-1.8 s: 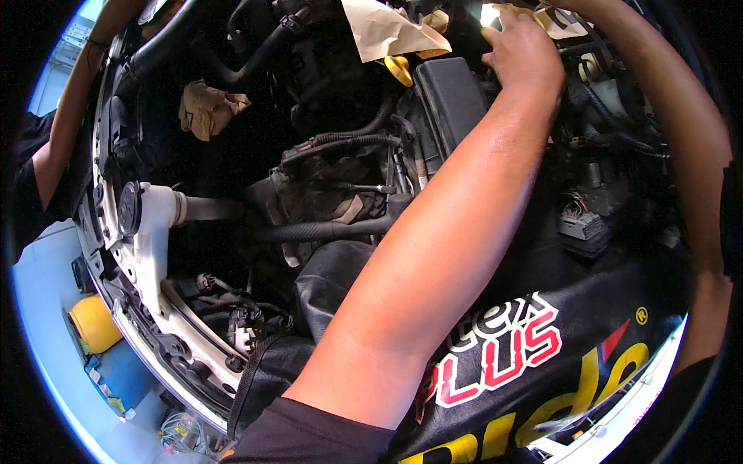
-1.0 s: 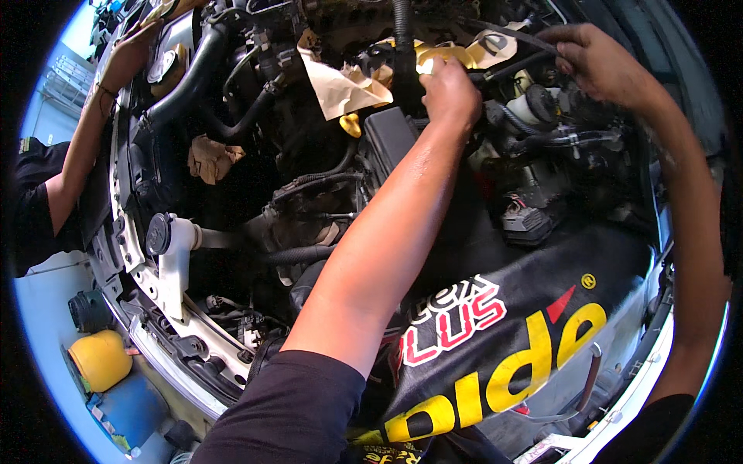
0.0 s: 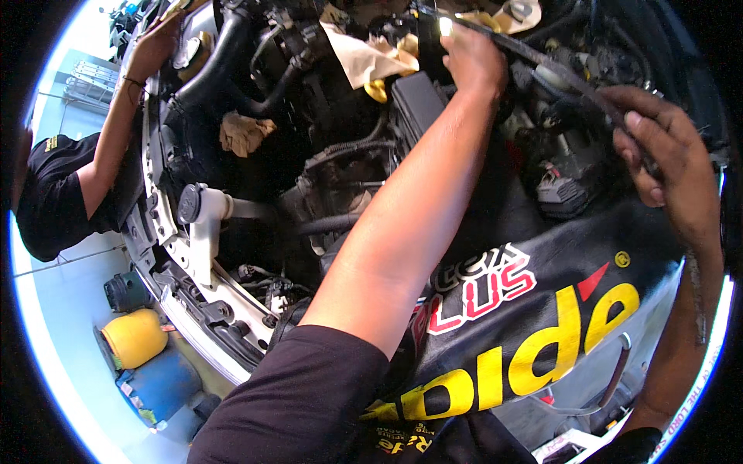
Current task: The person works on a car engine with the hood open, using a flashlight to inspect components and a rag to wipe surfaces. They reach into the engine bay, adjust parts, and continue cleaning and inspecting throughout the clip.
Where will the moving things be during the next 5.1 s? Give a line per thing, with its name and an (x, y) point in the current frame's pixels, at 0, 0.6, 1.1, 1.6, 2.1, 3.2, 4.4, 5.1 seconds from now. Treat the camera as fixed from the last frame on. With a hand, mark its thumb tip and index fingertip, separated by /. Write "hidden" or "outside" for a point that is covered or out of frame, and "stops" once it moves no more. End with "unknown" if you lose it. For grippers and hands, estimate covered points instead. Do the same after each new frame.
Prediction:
long thin metal scraper bar: (604, 107) (627, 130) (646, 153) (636, 140) (627, 127) (536, 121) (441, 82) (448, 105)
creased sheet of tan paper: (367, 58) (367, 58) (367, 58) (367, 58) (367, 58) (367, 58) (382, 55) (388, 43)
left hand: (482, 43)/(474, 30) (489, 10)/(477, 6) (480, 22)/(470, 15) (489, 27)/(477, 24) (488, 30)/(479, 28) (348, 68)/(358, 67) (350, 43)/(366, 43) (376, 34)/(383, 40)
right hand: (632, 116)/(611, 100) (652, 126)/(613, 102) (652, 131)/(613, 109) (655, 149)/(619, 120) (651, 144)/(615, 109) (549, 128)/(532, 114) (443, 79)/(424, 54) (445, 104)/(423, 81)

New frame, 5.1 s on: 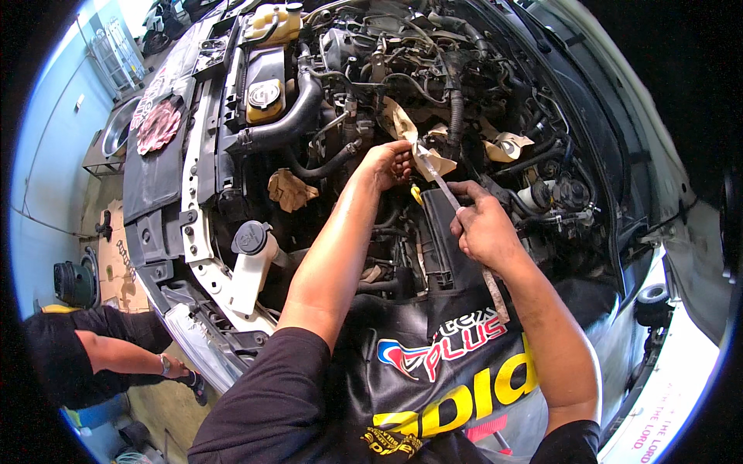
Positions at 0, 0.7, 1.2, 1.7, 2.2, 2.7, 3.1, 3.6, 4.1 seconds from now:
long thin metal scraper bar: (462, 215) (525, 255) (597, 272) (595, 281) (592, 257) (574, 197) (579, 199) hidden hidden
black handheld flashlight: hidden hidden hidden hidden (489, 200) (483, 200) (494, 236) (497, 244) (495, 219)
left hand: (408, 141)/(412, 148) (399, 144)/(404, 148) (477, 153)/(476, 142) (465, 158)/(462, 141) (486, 207)/(493, 172) (476, 210)/(484, 172) (486, 251)/(498, 217) (487, 258)/(504, 224) (489, 234)/(503, 196)
right hand: (462, 214)/(448, 194) (533, 260)/(515, 235) (606, 294)/(598, 264) (602, 305)/(596, 278) (600, 259)/(591, 237) (574, 195)/(568, 173) (578, 208)/(574, 180) stops

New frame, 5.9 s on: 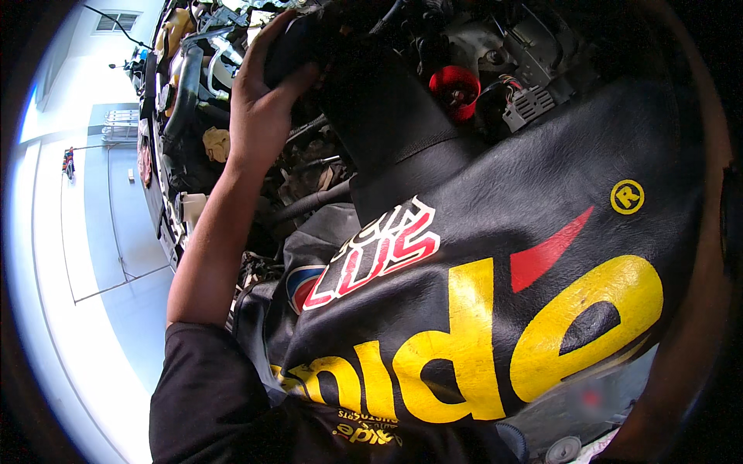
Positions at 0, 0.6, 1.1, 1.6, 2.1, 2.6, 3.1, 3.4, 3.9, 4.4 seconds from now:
black handheld flashlight: (300, 49) (307, 43) (331, 35) (339, 24) outside outside outside outside outside outside
left hand: (312, 68)/(292, 16) (319, 65)/(311, 12) (325, 56)/(325, 8) (331, 46)/(333, 4) (304, 5)/outside outside (367, 4)/outside outside outside outside

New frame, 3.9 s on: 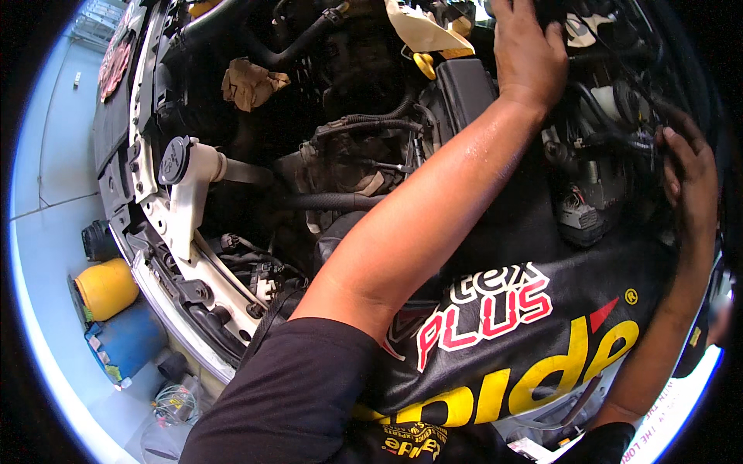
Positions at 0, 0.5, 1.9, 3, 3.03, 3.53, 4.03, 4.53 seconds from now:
black handheld flashlight: (548, 14) (552, 3) (552, 4) (561, 20) (560, 19) (564, 20) (559, 14) (560, 14)
left hand: (556, 21)/outside (567, 30)/outside (560, 16)/outside (569, 42)/outside stops
right hand: (666, 127)/(662, 107) (595, 24)/(590, 7) (530, 1)/outside (563, 14)/outside (559, 17)/outside (554, 12)/(547, 4) (549, 17)/(537, 3) (540, 15)/(526, 7)

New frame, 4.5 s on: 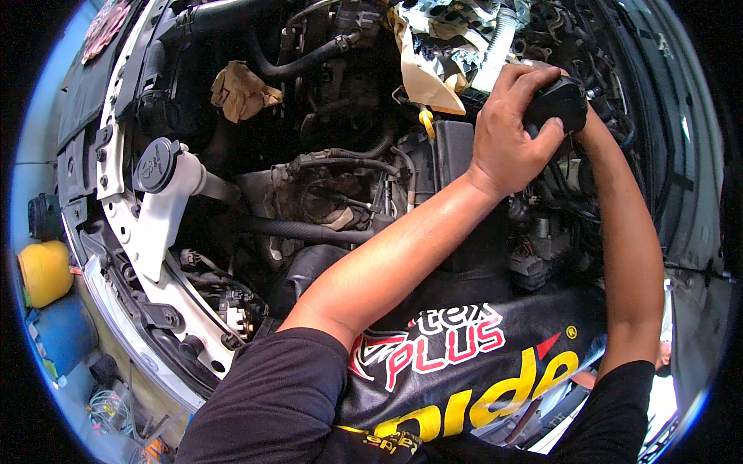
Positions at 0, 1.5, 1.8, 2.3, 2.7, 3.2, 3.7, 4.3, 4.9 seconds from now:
right hand: (529, 86)/(518, 75) (529, 82)/(526, 71) (551, 90)/(544, 71) (531, 68)/(529, 59) (561, 59)/(551, 52) (515, 69)/(511, 65) (508, 62)/(505, 62) (544, 52)/(536, 47) (558, 59)/(546, 49)

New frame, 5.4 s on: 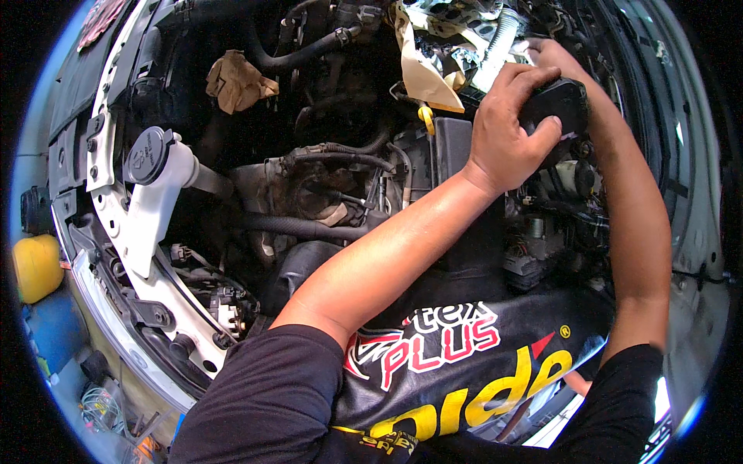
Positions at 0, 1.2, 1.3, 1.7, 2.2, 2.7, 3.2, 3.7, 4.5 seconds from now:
long thin metal scraper bar: hidden hidden hidden hidden hidden (526, 144) (510, 142) (496, 141) (501, 129)
black handheld flashlight: (557, 107) (575, 74) (583, 125) (511, 216) (515, 231) (510, 229) (507, 226) (502, 222) (499, 220)
left hand: (555, 123)/(551, 75) (626, 63)/(626, 19) (606, 147)/(604, 56) (468, 295)/(527, 223) (480, 312)/(537, 261) (469, 306)/(536, 262) (465, 299)/(531, 255) (462, 296)/(525, 249) (456, 289)/(520, 240)
right hand: (518, 54)/(514, 55) (497, 93)/(494, 75) (490, 78)/(488, 65) (501, 92)/(499, 82) (490, 90)/(485, 87) (500, 92)/(491, 82) (499, 83)/(499, 88) (497, 89)/(493, 92) (487, 90)/(493, 94)

